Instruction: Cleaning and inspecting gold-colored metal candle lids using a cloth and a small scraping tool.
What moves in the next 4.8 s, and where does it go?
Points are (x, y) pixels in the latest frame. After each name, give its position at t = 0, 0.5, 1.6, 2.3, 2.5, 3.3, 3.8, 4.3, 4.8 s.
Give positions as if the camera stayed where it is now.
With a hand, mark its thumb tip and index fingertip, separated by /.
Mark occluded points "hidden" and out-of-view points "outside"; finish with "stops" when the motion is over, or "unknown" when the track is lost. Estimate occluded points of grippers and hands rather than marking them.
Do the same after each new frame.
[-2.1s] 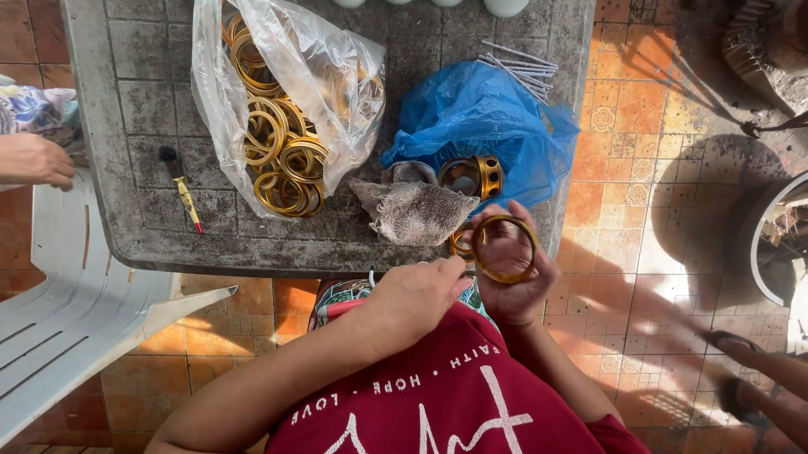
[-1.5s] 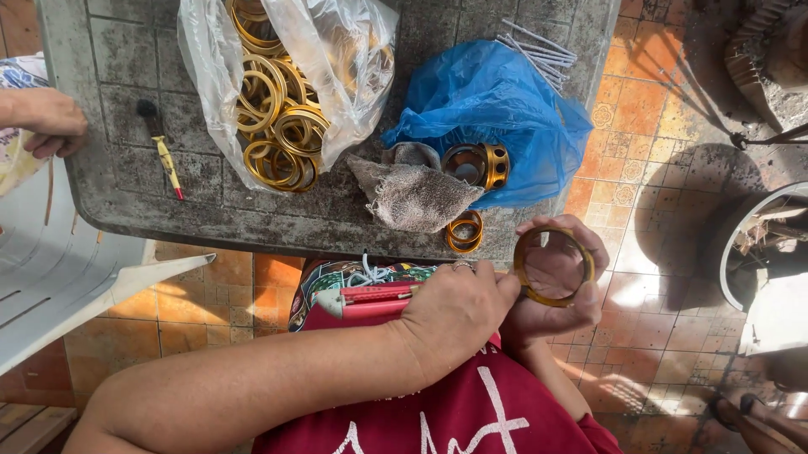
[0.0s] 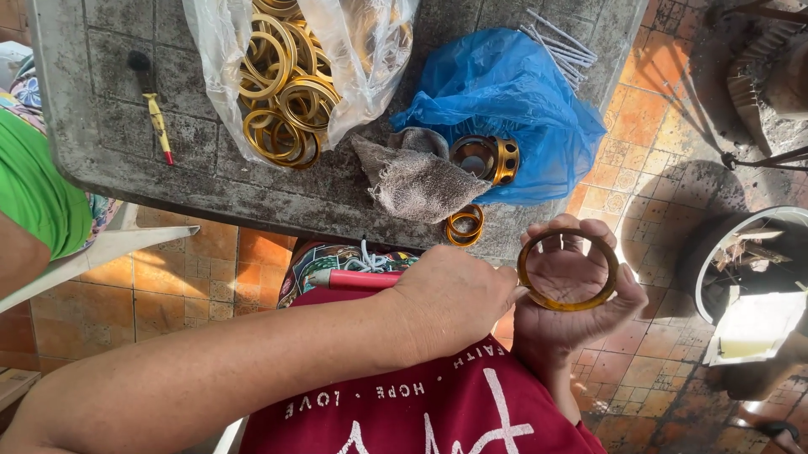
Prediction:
large gold metal ring: (567, 269) (543, 264) (529, 260) (525, 255) (521, 255) (525, 272) (534, 271) (528, 270) (527, 260)
red utility knife: (376, 280) (372, 277) hidden (364, 294) (363, 295) (380, 326) (391, 344) (385, 336) (374, 313)
left hand: (505, 285)/(489, 295) (515, 293)/(482, 304) (505, 284)/(473, 319) (470, 287)/(474, 294) (469, 287)/(474, 291) (489, 293)/(473, 330) (488, 290)/(481, 326) (484, 288)/(474, 317) (483, 284)/(465, 312)
right hand: (632, 274)/(593, 226) (601, 257)/(554, 222) (573, 245)/(534, 217) (561, 231)/(524, 216) (557, 231)/(520, 216) (578, 264)/(534, 234) (589, 270)/(552, 237) (579, 270)/(545, 241) (577, 263)/(550, 232)

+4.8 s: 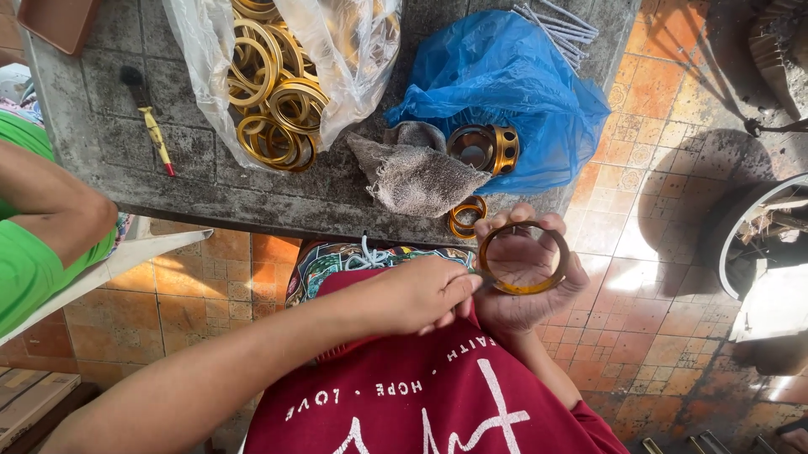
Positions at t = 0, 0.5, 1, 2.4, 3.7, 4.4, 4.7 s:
large gold metal ring: (523, 257) (525, 256) (523, 260) (547, 269) (559, 299) (566, 262) (546, 253)
red utility knife: (371, 316) (358, 293) (365, 282) (489, 292) (399, 292) (472, 260) (336, 309)
left hand: (479, 283)/(463, 311) (465, 285)/(464, 282) (488, 294)/(464, 281) (509, 299)/(483, 312) (520, 298)/(509, 278) (506, 283)/(483, 266) (495, 290)/(488, 289)
right hand: (575, 259)/(545, 227) (575, 264)/(547, 218) (576, 262)/(541, 218) (604, 286)/(579, 240) (585, 344)/(593, 296) (620, 280)/(613, 231) (600, 247)/(563, 209)

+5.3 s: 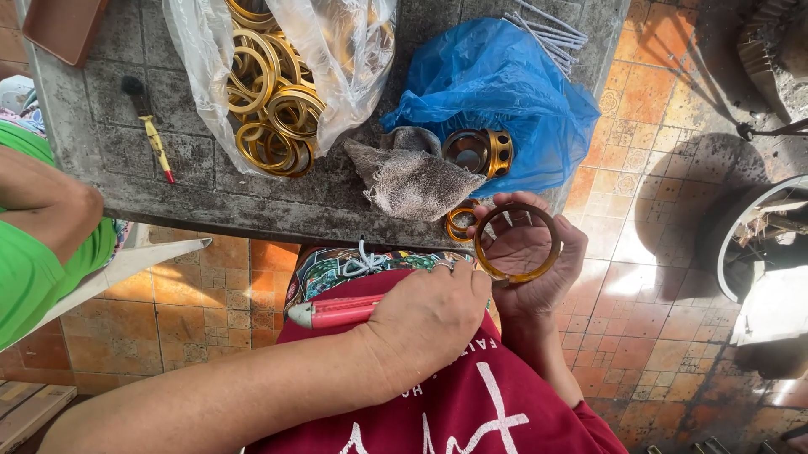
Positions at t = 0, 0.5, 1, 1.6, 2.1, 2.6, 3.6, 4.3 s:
large gold metal ring: (516, 242) (526, 235) (531, 239) (530, 237) (543, 232) (558, 231) (616, 238) (591, 245)
red utility knife: (356, 309) (369, 291) (372, 293) (364, 281) (376, 281) (388, 283) (403, 266) (516, 266)
left hand: (459, 289)/(466, 291) (467, 273)/(465, 274) (471, 277)/(469, 279) (473, 275)/(471, 277) (480, 267)/(478, 269) (490, 265)/(486, 268) (519, 260)/(523, 262) (498, 269)/(506, 258)
right hand: (559, 220)/(515, 201) (572, 219)/(535, 192) (578, 227)/(545, 198) (578, 225)/(538, 194) (592, 221)/(561, 192) (611, 230)/(586, 198) (681, 244)/(659, 200) (651, 252)/(634, 215)

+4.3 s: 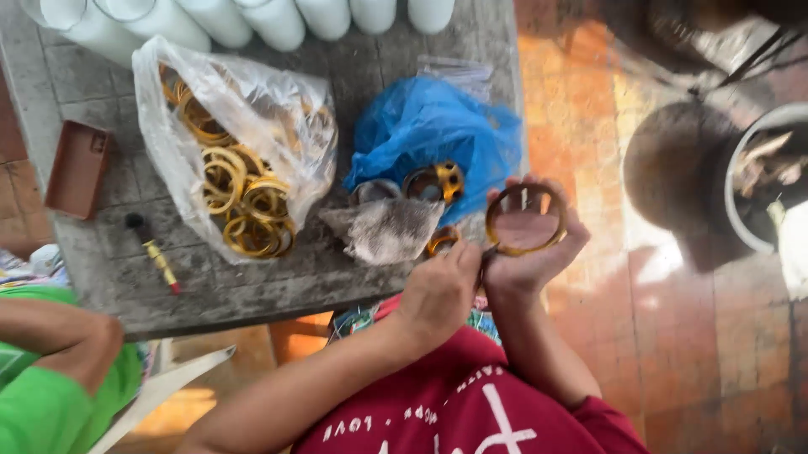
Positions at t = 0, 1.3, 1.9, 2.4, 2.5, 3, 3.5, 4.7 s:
large gold metal ring: (525, 218) outside outside outside outside outside outside (523, 212)
red utility knife: (482, 262) (611, 176) (622, 90) (626, 70) (623, 70) (575, 19) (579, 26) (567, 294)
left hand: (468, 270)/(471, 258) (641, 83)/(646, 80) outside outside outside outside outside (511, 245)/(514, 238)
right hand: (573, 207)/(549, 182) outside outside outside outside outside outside (534, 199)/(518, 209)

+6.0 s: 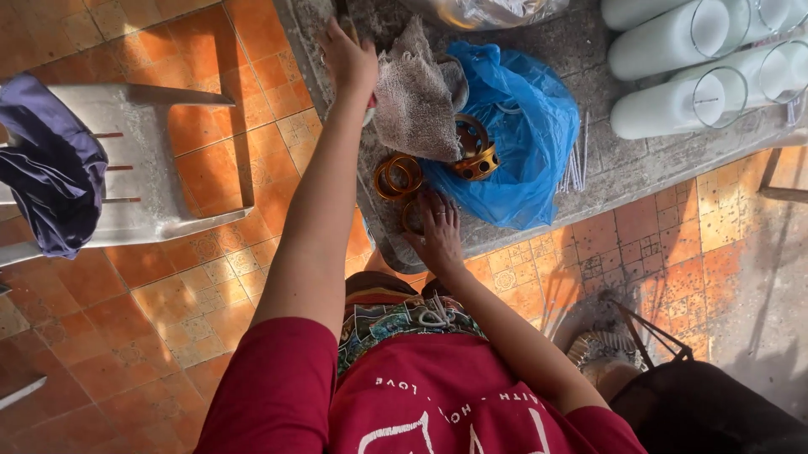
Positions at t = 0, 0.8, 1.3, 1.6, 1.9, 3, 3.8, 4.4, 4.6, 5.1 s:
large gold metal ring: (422, 217) (504, 296) (514, 310) (538, 302) (532, 294) (451, 269) (451, 227) stops
red utility knife: (370, 103) hidden hidden hidden hidden hidden (338, 133) stops
small flat scraper: (348, 32) (515, 295) (526, 314) (510, 278) (545, 290) (452, 243) (399, 162) (356, 97) stops
gray cleaning cloth: (413, 101) (413, 101) (413, 101) (413, 101) (413, 101) (413, 101) (420, 102) (396, 58) stops
blue plastic bag: (508, 132) (508, 132) (508, 132) (508, 132) (508, 132) (508, 132) (508, 132) (544, 127) (537, 130) (518, 134)
perforated gold candle lid: (471, 149) (471, 149) (471, 149) (471, 149) (471, 149) (471, 149) (487, 147) (604, 113) (591, 127) (537, 138)
left hand: (365, 39)/(330, 21) (488, 328)/(518, 312) (473, 333)/(517, 296) (476, 307)/(508, 267) (501, 313)/(540, 287) (440, 244)/(449, 234) (417, 101)/(378, 69) (520, 126)/(528, 118) (537, 118)/(548, 98) (517, 111)/(508, 101)
right hand: (402, 236)/(422, 196) (507, 351)/(514, 268) (511, 351)/(543, 275) (605, 360)/(581, 287) (610, 322)/(556, 265) (484, 259)/(454, 261) (489, 188)/(487, 168) (602, 132)/(607, 133) (600, 139)/(611, 126) (563, 157)/(555, 143)

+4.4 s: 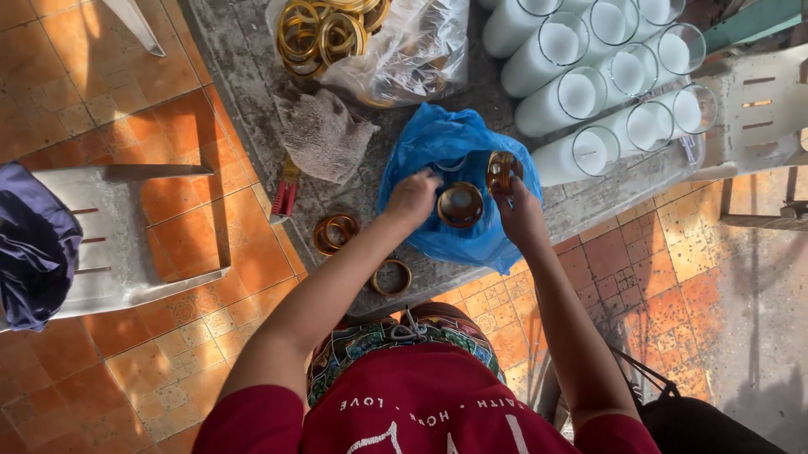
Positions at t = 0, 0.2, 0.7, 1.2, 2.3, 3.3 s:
blue plastic bag: (457, 187) (458, 187) (447, 189) (458, 172) (481, 184) (564, 270)
perforated gold candle lid: (502, 173) (499, 184) (455, 191) (459, 179) hidden (398, 192)
left hand: (433, 188)/(441, 180) (452, 179)/(459, 162) (434, 174)/(427, 166) (448, 164)/(433, 171) (448, 219)/(449, 210) (387, 198)/(389, 197)
right hand: (494, 191)/(500, 191) (494, 198)/(502, 186) (459, 215)/(446, 205) (480, 188)/(472, 176) (506, 227)/(527, 200) (573, 330)/(574, 337)

